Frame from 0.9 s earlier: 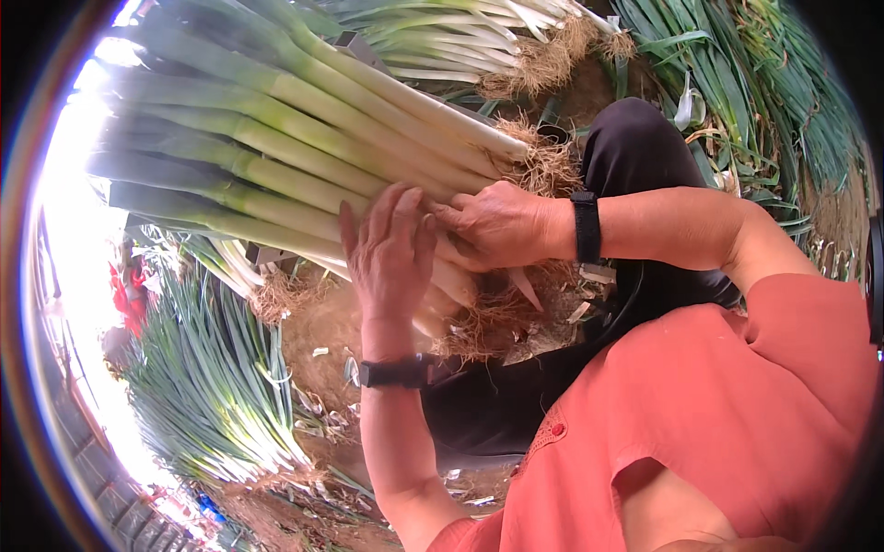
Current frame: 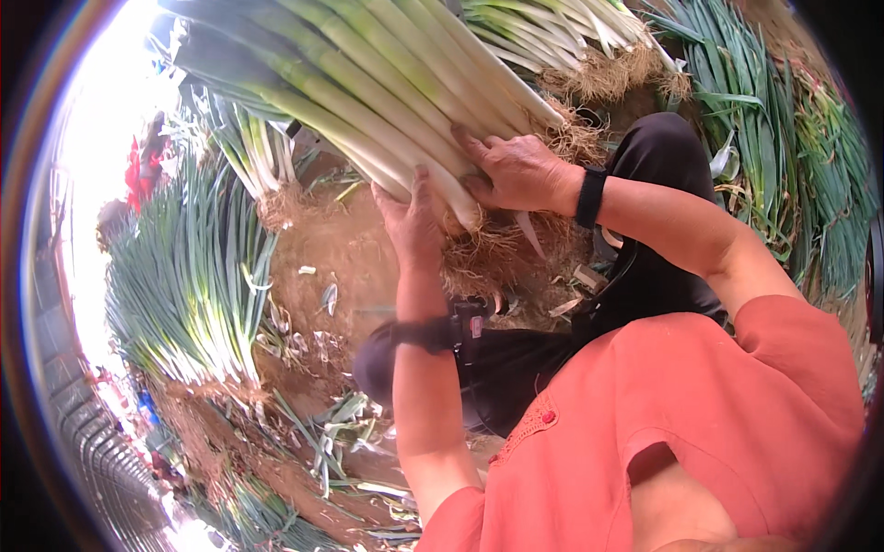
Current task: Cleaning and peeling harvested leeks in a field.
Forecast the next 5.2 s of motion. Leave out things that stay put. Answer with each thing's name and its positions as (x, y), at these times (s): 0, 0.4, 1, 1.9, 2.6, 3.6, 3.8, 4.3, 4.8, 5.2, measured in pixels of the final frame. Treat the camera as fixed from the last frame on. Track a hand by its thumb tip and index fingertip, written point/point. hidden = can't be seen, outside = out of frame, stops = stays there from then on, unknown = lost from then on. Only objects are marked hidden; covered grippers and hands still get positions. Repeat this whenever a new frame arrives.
long leek with white stalk and trimmed green top: (334, 115) (344, 111) (358, 118) (334, 109) (344, 132) (351, 134) (354, 131) (349, 127) (328, 111) (339, 108)
left hand: (422, 167)/(387, 162) (404, 170)/(395, 157) (364, 187)/(394, 161) (358, 193)/(386, 162) (380, 189)/(390, 171) (434, 169)/(392, 179) (433, 178)/(393, 182) (426, 182)/(398, 172) (419, 179)/(405, 165) (418, 180)/(403, 164)
right hand: (475, 178)/(463, 123) (475, 182)/(465, 122) (477, 180)/(465, 126) (343, 148)/(356, 124) (293, 118)/(302, 106) (295, 113)/(275, 97) (299, 116)/(279, 100) (299, 123)/(277, 101) (498, 237)/(505, 226) (501, 237)/(505, 224)

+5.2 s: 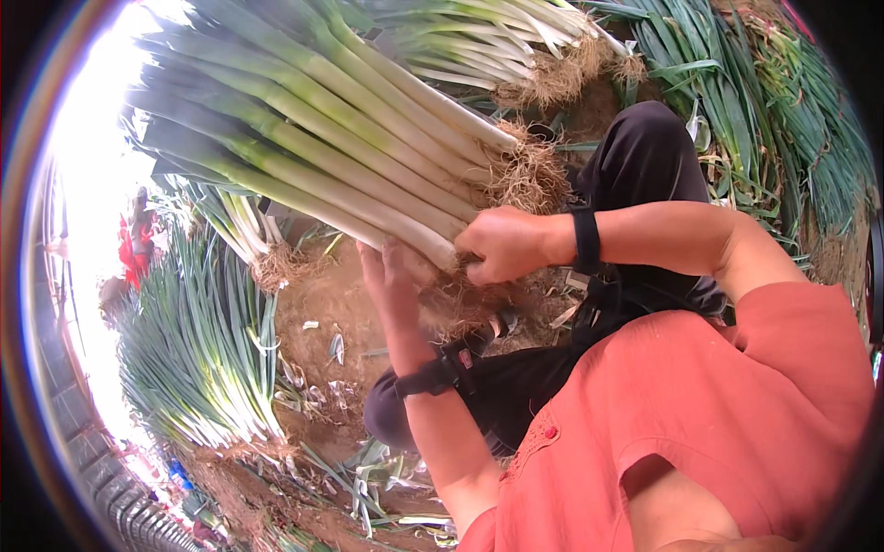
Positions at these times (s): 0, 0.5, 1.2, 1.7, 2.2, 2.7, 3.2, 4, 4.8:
long leek with white stalk and trimmed green top: (300, 179) (300, 170) (301, 176) (305, 181) (311, 180) (303, 177) (298, 177) (289, 176) (304, 205)
left hand: (388, 233)/(373, 218) (392, 224)/(351, 229) (387, 225)/(349, 225) (388, 227)/(352, 224) (379, 232)/(350, 224) (378, 232)/(350, 224) (383, 231)/(352, 228) (382, 231)/(352, 225) (341, 309)/(322, 287)
right hand: (476, 273)/(479, 258) (460, 248)/(457, 237) (482, 251)/(451, 239) (514, 289)/(502, 273) (528, 315)/(512, 304) (514, 292)/(504, 276) (516, 276)/(503, 243) (435, 290)/(411, 236) (590, 192)/(544, 155)

